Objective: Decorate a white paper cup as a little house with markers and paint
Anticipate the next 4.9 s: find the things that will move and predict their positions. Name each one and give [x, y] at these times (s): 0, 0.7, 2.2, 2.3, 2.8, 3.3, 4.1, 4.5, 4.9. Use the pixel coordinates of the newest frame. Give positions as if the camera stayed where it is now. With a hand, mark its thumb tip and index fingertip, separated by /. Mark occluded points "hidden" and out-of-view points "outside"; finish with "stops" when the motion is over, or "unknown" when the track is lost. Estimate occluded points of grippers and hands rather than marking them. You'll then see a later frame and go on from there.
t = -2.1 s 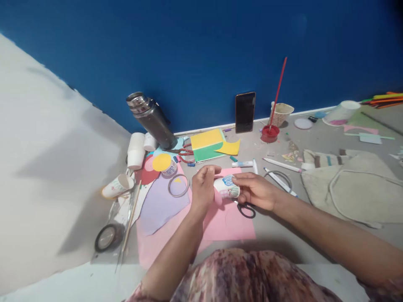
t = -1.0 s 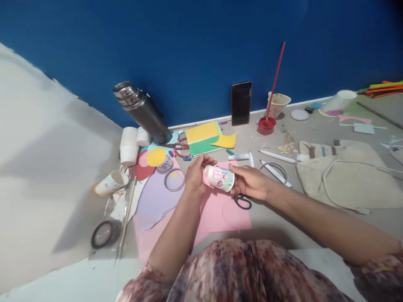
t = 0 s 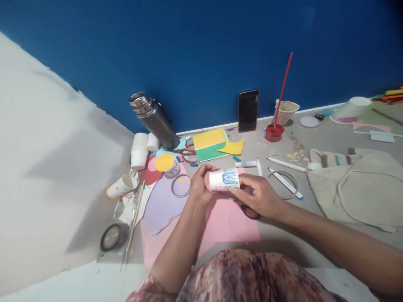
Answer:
decorated paper cup: [224, 180] [223, 184] [225, 188] [225, 188] [225, 189] [224, 187] [224, 184] stops
right hand: [231, 188]/[234, 194] [232, 195]/[237, 203] [232, 201]/[236, 207] [232, 201]/[236, 207] [231, 202]/[236, 209] [230, 200]/[235, 207] [232, 195]/[236, 203] stops

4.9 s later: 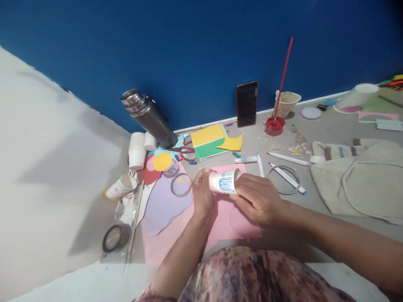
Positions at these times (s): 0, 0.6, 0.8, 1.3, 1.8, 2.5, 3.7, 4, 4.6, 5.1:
decorated paper cup: [225, 181] [225, 181] [226, 176] [237, 174] [235, 177] [236, 178] [231, 174] [230, 173] [234, 175] [241, 177]
left hand: [211, 166]/[214, 178] [211, 166]/[213, 176] [208, 163]/[212, 173] [213, 173]/[214, 159] [223, 176]/[216, 162] [229, 186]/[210, 154] [218, 175]/[217, 157] [206, 166]/[215, 160] [215, 169]/[216, 161] [222, 182]/[229, 167]
right hand: [232, 193]/[235, 201] [233, 192]/[237, 201] [234, 182]/[242, 191] [241, 163]/[239, 167] [239, 167]/[236, 169] [240, 164]/[235, 168] [238, 167]/[238, 168] [242, 165]/[240, 172] [240, 163]/[245, 167] [243, 163]/[247, 167]

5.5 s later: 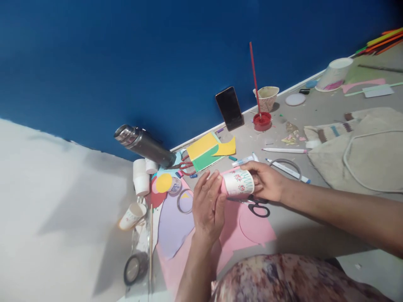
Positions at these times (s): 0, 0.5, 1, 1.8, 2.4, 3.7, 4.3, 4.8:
decorated paper cup: [238, 183] [238, 184] [236, 184] [236, 183] [235, 193] [146, 184] [153, 185] [148, 189]
pink paper circle: [223, 185] [221, 184] [219, 184] [219, 186] [228, 184] [137, 180] [147, 180] [141, 185]
left hand: [220, 195]/[223, 178] [221, 194]/[226, 182] [219, 194]/[220, 184] [222, 195]/[214, 177] [229, 208]/[216, 174] [144, 179]/[139, 179] [154, 182]/[144, 181] [146, 194]/[138, 189]

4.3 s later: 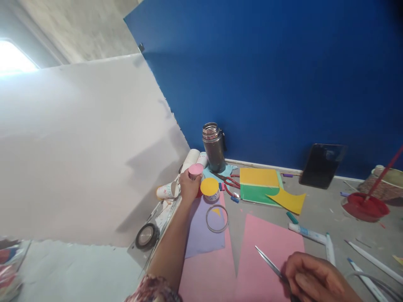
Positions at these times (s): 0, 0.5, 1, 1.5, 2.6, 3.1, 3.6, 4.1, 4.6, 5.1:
black-handled scissors: [281, 276] [281, 276] [293, 286] [296, 276] [344, 287] [344, 287] [344, 287] [344, 287] hidden hidden
pink paper sheet with round cutout: [264, 262] [264, 262] [264, 262] [264, 262] [284, 286] [283, 296] [281, 291] [282, 293] outside outside
left hand: [200, 175]/[193, 168] [194, 183]/[190, 174] [257, 262]/[264, 260] [262, 282]/[272, 285] [262, 257]/[272, 238] [260, 238]/[262, 229] [248, 288]/[264, 252] [251, 268]/[256, 232] [259, 279]/[254, 265] outside/[277, 278]

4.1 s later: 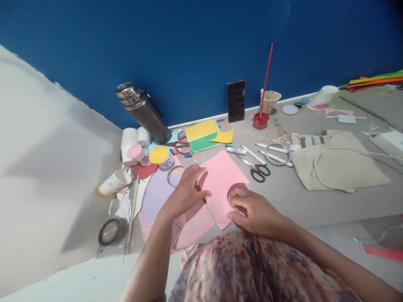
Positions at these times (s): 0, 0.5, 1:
pink paper sheet with round cutout: [222, 188] [237, 175] [227, 195]
left hand: [209, 192]/[206, 169] [198, 183]/[200, 183] [229, 214]/[224, 186]
right hand: [233, 213]/[243, 215] [291, 185]/[285, 183] [245, 171]/[239, 164]

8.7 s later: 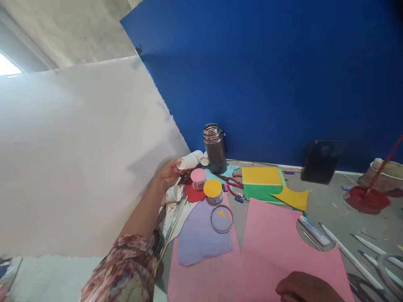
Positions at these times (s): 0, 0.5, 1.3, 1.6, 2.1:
plain white paper cup: [188, 162] [174, 167] [286, 244] [272, 225] [277, 229]
left hand: [183, 161]/[186, 159] [165, 161]/[174, 161] [283, 229]/[285, 230] [270, 214]/[273, 210] [273, 216]/[280, 216]

